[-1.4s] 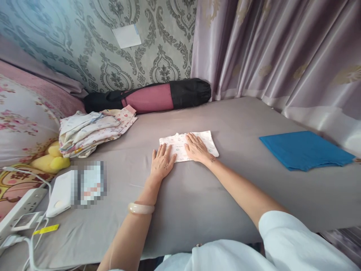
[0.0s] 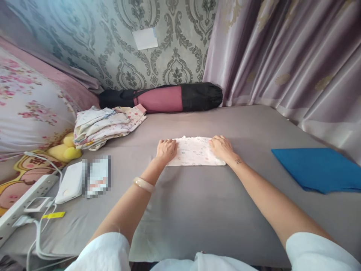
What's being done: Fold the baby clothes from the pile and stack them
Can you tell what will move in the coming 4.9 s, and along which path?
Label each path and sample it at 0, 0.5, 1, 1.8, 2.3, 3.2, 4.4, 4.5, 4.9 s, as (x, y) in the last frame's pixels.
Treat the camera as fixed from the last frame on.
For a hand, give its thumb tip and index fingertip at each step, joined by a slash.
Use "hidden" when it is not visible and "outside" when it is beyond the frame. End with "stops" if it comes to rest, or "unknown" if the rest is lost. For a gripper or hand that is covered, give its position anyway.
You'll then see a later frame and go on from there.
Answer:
white baby garment with pink print: (193, 151) (194, 151) (194, 151) (195, 150) (196, 128) (195, 153) stops
left hand: (176, 144)/(176, 145) (175, 143)/(175, 140) (175, 143)/(176, 140) (170, 140)/(170, 140) (169, 122)/(173, 120) (166, 163)/(175, 160) (192, 146)/(191, 140) stops
right hand: (211, 142)/(210, 144) (212, 141)/(211, 140) (213, 141)/(210, 139) (220, 139)/(217, 138) (226, 123)/(220, 121) (226, 163)/(216, 160) (195, 147)/(193, 139) stops

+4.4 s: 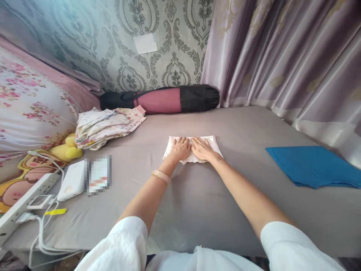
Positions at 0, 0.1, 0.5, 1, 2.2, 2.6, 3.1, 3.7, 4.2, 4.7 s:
left hand: (190, 145)/(189, 139) (189, 144)/(188, 138) (189, 145)/(189, 139) (182, 144)/(179, 139) (172, 146)/(173, 141) (168, 147)/(168, 143) (163, 147)/(166, 143) (162, 147)/(165, 144) (162, 147)/(165, 143) (160, 145)/(163, 143)
right hand: (194, 146)/(192, 139) (195, 145)/(193, 138) (195, 146)/(192, 140) (199, 145)/(200, 138) (205, 144)/(207, 138) (192, 146)/(194, 139) (185, 144)/(187, 137) (180, 145)/(183, 138) (174, 145)/(177, 138) (167, 145)/(168, 139)

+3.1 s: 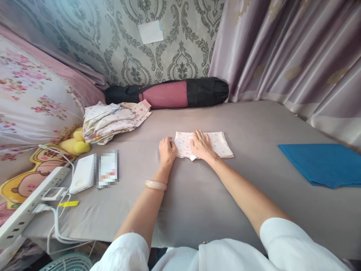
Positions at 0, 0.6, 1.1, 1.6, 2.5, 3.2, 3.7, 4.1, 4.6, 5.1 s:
left hand: (170, 143)/(173, 139) (169, 143)/(172, 139) (169, 143)/(172, 139) (167, 140)/(170, 138) (180, 144)/(184, 139) (186, 145)/(185, 139) stops
right hand: (193, 140)/(195, 133) (187, 141)/(190, 134) (181, 141)/(184, 134) (174, 140)/(175, 134) (187, 142)/(188, 134) (197, 141)/(199, 134) (205, 139)/(207, 133) (206, 141)/(209, 135) (213, 140)/(216, 134) (220, 137)/(218, 134)

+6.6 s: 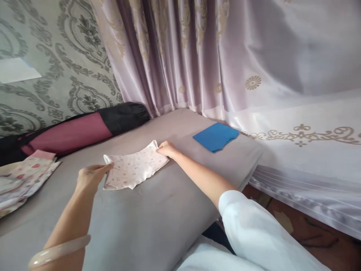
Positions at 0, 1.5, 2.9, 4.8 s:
white baby garment with pink print: (135, 168) (223, 128) (202, 140) (202, 140)
white tie-front baby top with blue trim: (7, 188) (7, 188) (7, 188) outside
right hand: (158, 152)/(158, 153) (227, 123)/(228, 121) (214, 128)/(212, 125) unknown

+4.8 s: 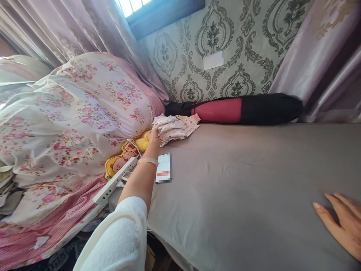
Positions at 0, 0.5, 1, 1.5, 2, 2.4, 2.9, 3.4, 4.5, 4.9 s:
white tie-front baby top with blue trim: (166, 123) (172, 122) (204, 128) (277, 152) (293, 163) (288, 156) (283, 147) (284, 144) outside outside
left hand: (158, 130)/(156, 130) (167, 116)/(164, 119) (188, 116)/(184, 119) (250, 138)/(242, 134) (274, 147)/(259, 141) (253, 154)/(242, 156) (244, 157)/(242, 155) (235, 137)/(235, 136) (288, 115)/(262, 116) (281, 116)/(263, 117)

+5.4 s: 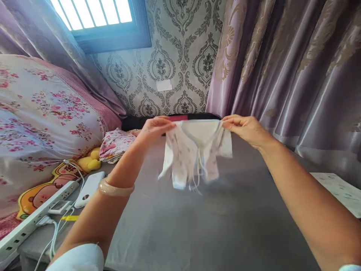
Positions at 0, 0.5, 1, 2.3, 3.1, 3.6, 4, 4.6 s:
white tie-front baby top with blue trim: (197, 152) (194, 147) (196, 147) (197, 199) (197, 184) (197, 179) (197, 176) (197, 176)
left hand: (177, 127)/(174, 128) (178, 125)/(176, 127) (171, 124)/(174, 125) (177, 164)/(178, 166) (183, 157)/(182, 157) (185, 154)/(183, 155) (169, 157)/(164, 161) (153, 157)/(153, 158)
right hand: (221, 124)/(220, 127) (218, 125)/(218, 128) (219, 121)/(216, 124) (209, 166)/(210, 169) (207, 157)/(207, 158) (206, 154)/(207, 156) (221, 158)/(224, 164) (236, 159)/(235, 160)

